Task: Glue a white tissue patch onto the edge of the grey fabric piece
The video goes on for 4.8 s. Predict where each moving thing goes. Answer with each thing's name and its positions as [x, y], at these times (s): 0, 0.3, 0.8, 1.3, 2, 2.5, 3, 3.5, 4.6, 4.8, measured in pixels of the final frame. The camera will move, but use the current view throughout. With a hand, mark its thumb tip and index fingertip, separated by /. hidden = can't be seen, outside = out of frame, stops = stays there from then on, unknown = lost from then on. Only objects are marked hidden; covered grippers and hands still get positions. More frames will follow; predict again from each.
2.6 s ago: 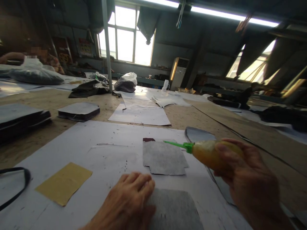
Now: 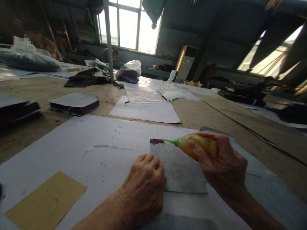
yellow glue bottle with green nozzle: [196, 146] [195, 148] [191, 147] [197, 149] [192, 151] [180, 144] [186, 151] [186, 149] [194, 146] [194, 149]
right hand: [193, 141]/[201, 135] [191, 142]/[199, 136] [186, 142]/[195, 136] [192, 144]/[201, 137] [190, 146]/[198, 138] [177, 141]/[184, 134] [185, 147]/[192, 139] [183, 145]/[191, 137] [193, 140]/[201, 133] [193, 144]/[200, 137]

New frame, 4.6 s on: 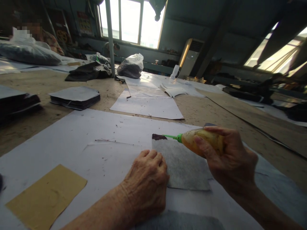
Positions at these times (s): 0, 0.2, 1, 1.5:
right hand: [200, 136]/[208, 128] [199, 140]/[207, 132] [201, 141]/[209, 133] [194, 137]/[202, 131]

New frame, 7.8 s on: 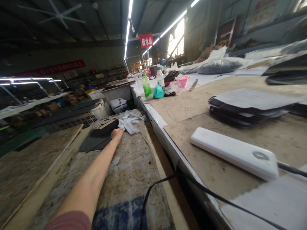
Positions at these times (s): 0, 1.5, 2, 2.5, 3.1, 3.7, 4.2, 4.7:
large white tissue sheet: [128, 123] [119, 111] [135, 161] [131, 187] [143, 214] outside outside outside
left hand: [123, 129]/[121, 128] [90, 95]/[96, 96] [112, 164]/[116, 159] [104, 205]/[110, 203] [143, 189]/[153, 170] [169, 193]/[160, 192] [168, 195]/[162, 201] [173, 221]/[169, 201]

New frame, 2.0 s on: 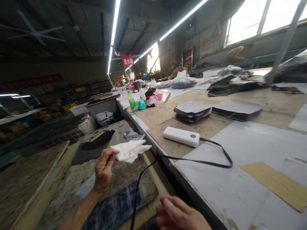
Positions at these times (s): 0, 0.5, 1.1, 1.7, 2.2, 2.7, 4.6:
large white tissue sheet: [130, 151] [128, 169] [137, 178] [134, 197] [136, 200] [138, 199] [151, 194]
left hand: [115, 154]/[116, 152] [112, 180]/[116, 178] [136, 165]/[141, 153] [151, 164]/[147, 167] [150, 165]/[147, 170] [153, 174]/[151, 167] unknown
right hand: [157, 190]/[155, 196] [146, 159]/[146, 158] [147, 169]/[146, 163] [149, 167]/[150, 168] [151, 165]/[153, 173] [160, 164]/[159, 165] [169, 168]/[161, 172]

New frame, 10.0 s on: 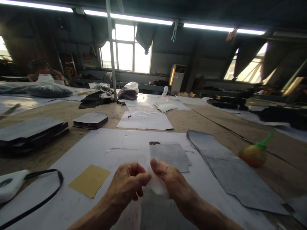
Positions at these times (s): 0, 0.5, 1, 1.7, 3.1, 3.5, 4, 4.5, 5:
small white tissue patch: [156, 181] [157, 152] [155, 154] [158, 155] [159, 154] [158, 154] [163, 153] [163, 146] [156, 143]
left hand: [154, 175]/[147, 180] [151, 152]/[148, 157] [156, 151]/[152, 155] [156, 153]/[152, 159] [155, 152]/[152, 159] [157, 156]/[153, 164] [151, 150]/[149, 157] [152, 160]/[157, 156] [153, 162]/[157, 154]
right hand: [151, 159]/[151, 180] [165, 148]/[167, 150] [161, 151]/[160, 152] [161, 150]/[161, 154] [161, 147]/[162, 154] [160, 149]/[161, 156] [164, 151]/[165, 152] [164, 146]/[166, 144] [157, 142]/[160, 142]

